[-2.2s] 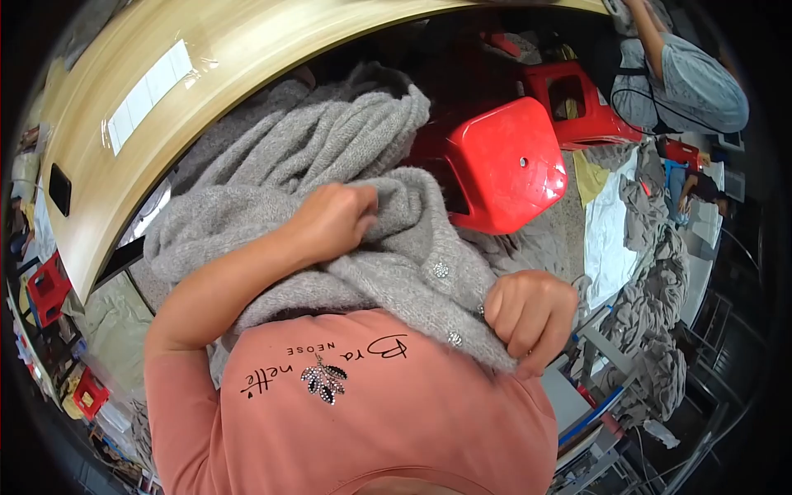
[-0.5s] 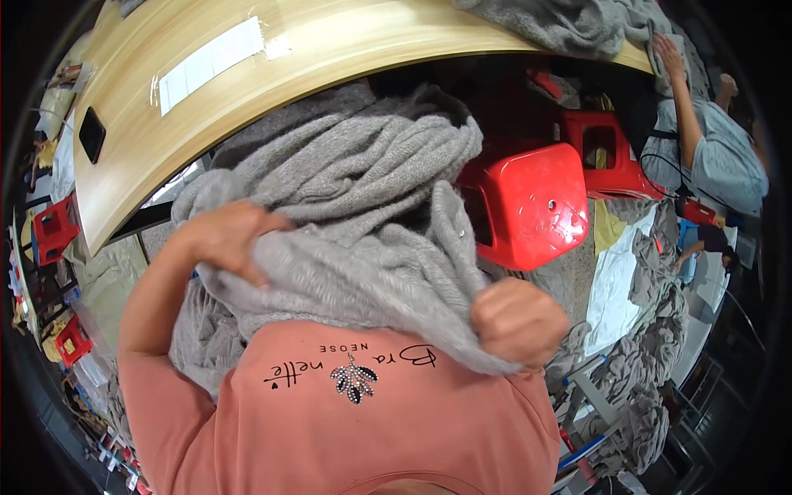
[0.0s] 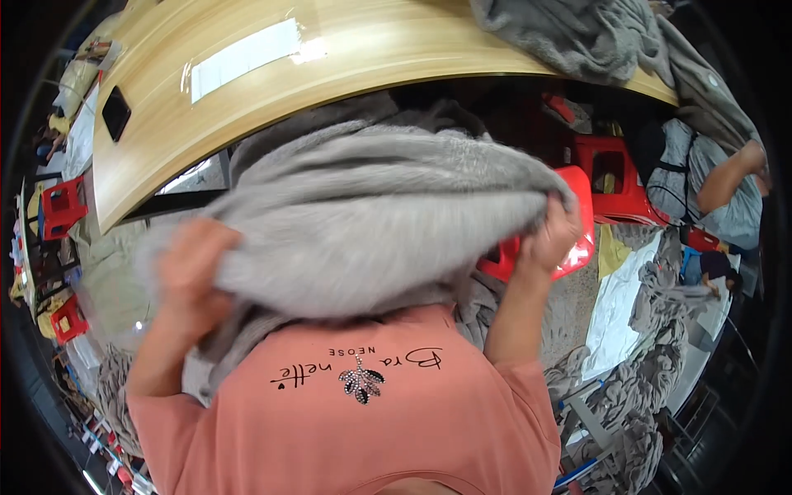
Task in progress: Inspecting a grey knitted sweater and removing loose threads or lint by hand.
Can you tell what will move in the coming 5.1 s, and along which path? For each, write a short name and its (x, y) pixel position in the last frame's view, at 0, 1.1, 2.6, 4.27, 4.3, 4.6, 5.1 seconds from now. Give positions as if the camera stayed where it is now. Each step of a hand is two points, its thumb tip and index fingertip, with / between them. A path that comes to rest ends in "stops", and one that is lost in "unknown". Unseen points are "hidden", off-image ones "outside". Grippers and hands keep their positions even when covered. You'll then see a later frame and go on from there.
grey knitted cardigan with sparkly buttons: (353, 229) (381, 215) (396, 214) (348, 228) (348, 228) (354, 236) (355, 240)
left hand: (225, 271)/(230, 241) (315, 143)/(321, 139) (355, 152)/(359, 137) (400, 203)/(404, 197) (399, 204)/(404, 197) (405, 215)/(409, 211) (401, 202)/(402, 203)
right hand: (553, 192)/(552, 179) (401, 184)/(406, 181) (503, 217)/(504, 206) (419, 212)/(417, 194) (420, 213)/(416, 195) (428, 209)/(426, 191) (417, 227)/(413, 214)

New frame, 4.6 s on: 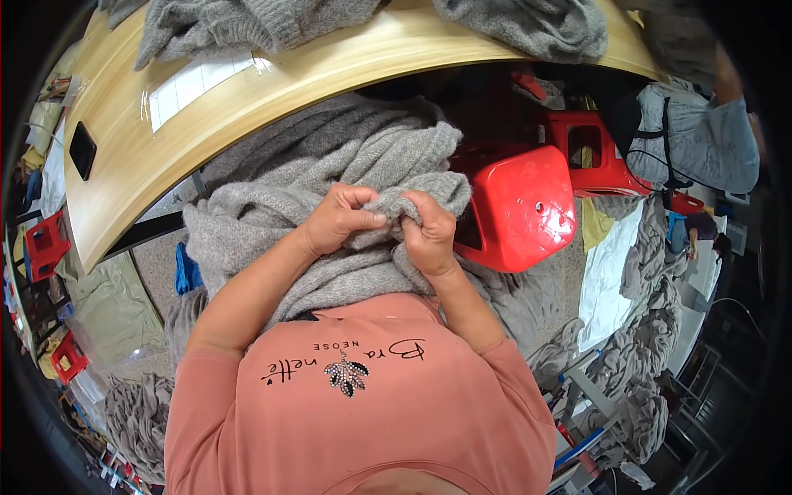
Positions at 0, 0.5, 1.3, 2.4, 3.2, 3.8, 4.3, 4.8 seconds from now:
grey knitted cardigan with sparkly buttons: (334, 247) (335, 252) (341, 252) (343, 245) (336, 253) (337, 253) (337, 259) (296, 234)
left hand: (383, 222)/(386, 217) (378, 209)/(379, 210) (368, 207)/(381, 199) (365, 188)/(364, 191) (378, 205)/(381, 205) (379, 205)/(380, 203) (375, 207)/(378, 205) (372, 207)/(377, 204)
right hand: (405, 213)/(402, 196) (395, 233)/(390, 222) (395, 216)/(394, 204) (446, 218)/(444, 205) (396, 216)/(391, 211) (392, 216)/(391, 208) (388, 217)/(382, 210) (390, 218)/(387, 213)

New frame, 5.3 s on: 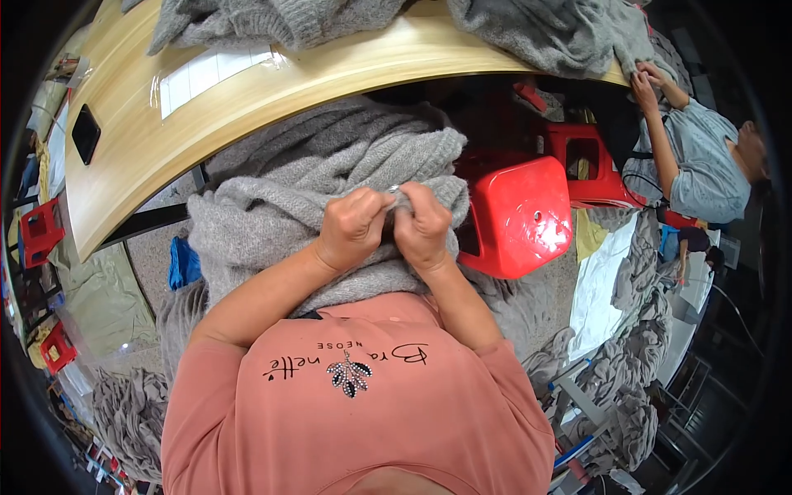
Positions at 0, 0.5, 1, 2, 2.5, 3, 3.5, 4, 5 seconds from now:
grey knitted cardigan with sparkly buttons: (303, 229) (341, 255) (340, 247) (347, 244) (346, 244) (337, 252) (340, 251) (347, 255) (338, 251)
left hand: (379, 204)/(385, 201) (371, 205)/(370, 204) (370, 177)/(366, 181) (353, 162)/(350, 168) (358, 167)/(355, 171) (378, 187)/(376, 189) (375, 198)/(378, 198) (374, 203)/(379, 198) (355, 192)/(356, 191)
right hand: (410, 201)/(407, 191) (397, 214)/(391, 197) (433, 227)/(445, 221) (455, 231)/(468, 210) (464, 219)/(458, 200) (389, 239)/(377, 233) (392, 203)/(386, 198) (391, 201)/(388, 192) (451, 207)/(444, 202)

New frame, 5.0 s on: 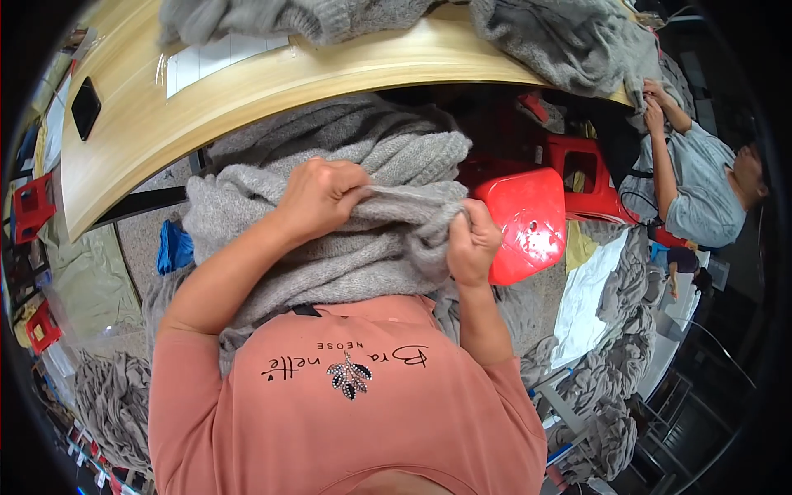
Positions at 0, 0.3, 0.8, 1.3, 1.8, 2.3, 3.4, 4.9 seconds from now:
grey knitted cardigan with sparkly buttons: (340, 247) (339, 253) (336, 261) (337, 249) (383, 247) (357, 236) (335, 258) (334, 261)
left hand: (362, 189)/(363, 188) (366, 204)/(362, 205) (372, 221)/(364, 222) (364, 171)/(368, 171) (416, 146)/(420, 147) (352, 131)/(356, 135) (382, 220)/(387, 217) (371, 219)/(379, 216)
right hand: (457, 211)/(450, 205) (429, 234)/(429, 207) (374, 218)/(371, 216) (410, 236)/(430, 240) (545, 237)/(539, 215) (457, 237)/(461, 221) (401, 235)/(394, 227) (391, 229)/(387, 221)

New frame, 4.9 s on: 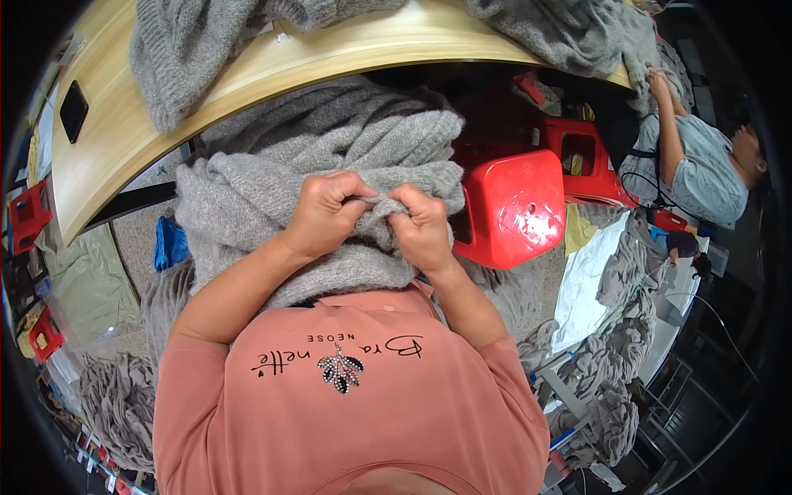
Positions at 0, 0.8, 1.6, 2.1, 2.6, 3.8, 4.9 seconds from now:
grey knitted cardigan with sparkly buttons: (328, 247) (332, 215) (377, 279) (616, 431) (656, 452) hidden hidden
grey knitted cardigan with sparkly buttons: (371, 134) (371, 134) (371, 134) (339, 124) (298, 109) (337, 189) (337, 210)
left hand: (365, 203)/(373, 200) (345, 233)/(349, 232) (257, 369)/(210, 192) unknown
right hand: (387, 212)/(382, 205) (432, 194)/(441, 173) (371, 282)/(356, 171) (333, 181)/(333, 169) (325, 170)/(326, 158) (402, 209)/(417, 168) (408, 279)/(406, 273)

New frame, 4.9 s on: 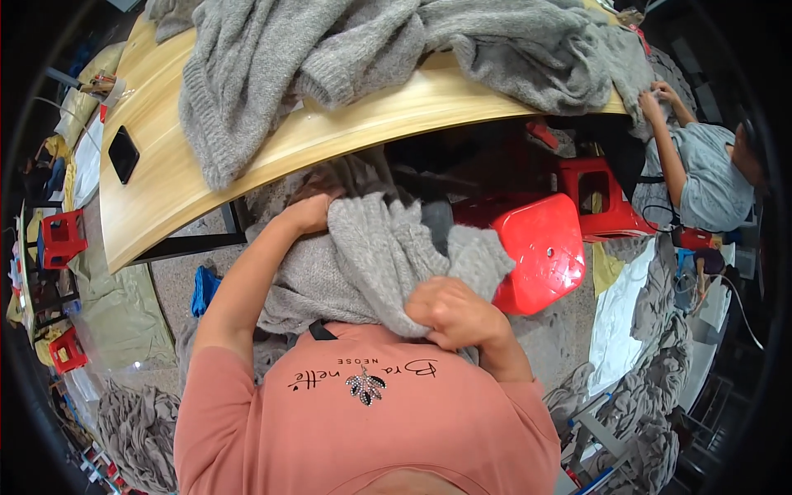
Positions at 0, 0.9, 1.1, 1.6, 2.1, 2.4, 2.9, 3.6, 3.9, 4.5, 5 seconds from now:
grey knitted cardigan with sparkly buttons: (369, 266) (363, 270) (357, 266) (403, 276) (421, 265) (368, 258) (379, 267) (349, 269) (338, 273) (355, 276) (387, 264)
left hand: (337, 212)/(341, 188) (323, 330)/(317, 321) (385, 328)/(374, 323) (406, 225)/(412, 211) (275, 206)/(282, 184) (274, 366)/(265, 361) (338, 259)/(346, 222) (358, 250)/(354, 226) (358, 267)/(360, 248) (372, 242)/(382, 203) (306, 231)/(312, 214)
right hand: (429, 323)/(427, 317) (474, 297)/(467, 281) (472, 291)/(460, 266) (358, 319)/(353, 315) (513, 308)/(532, 304) (529, 254)/(534, 245) (492, 252)/(491, 245) (469, 419)/(463, 402) (529, 453)/(536, 431) (407, 280)/(399, 275) (483, 246)/(498, 238)

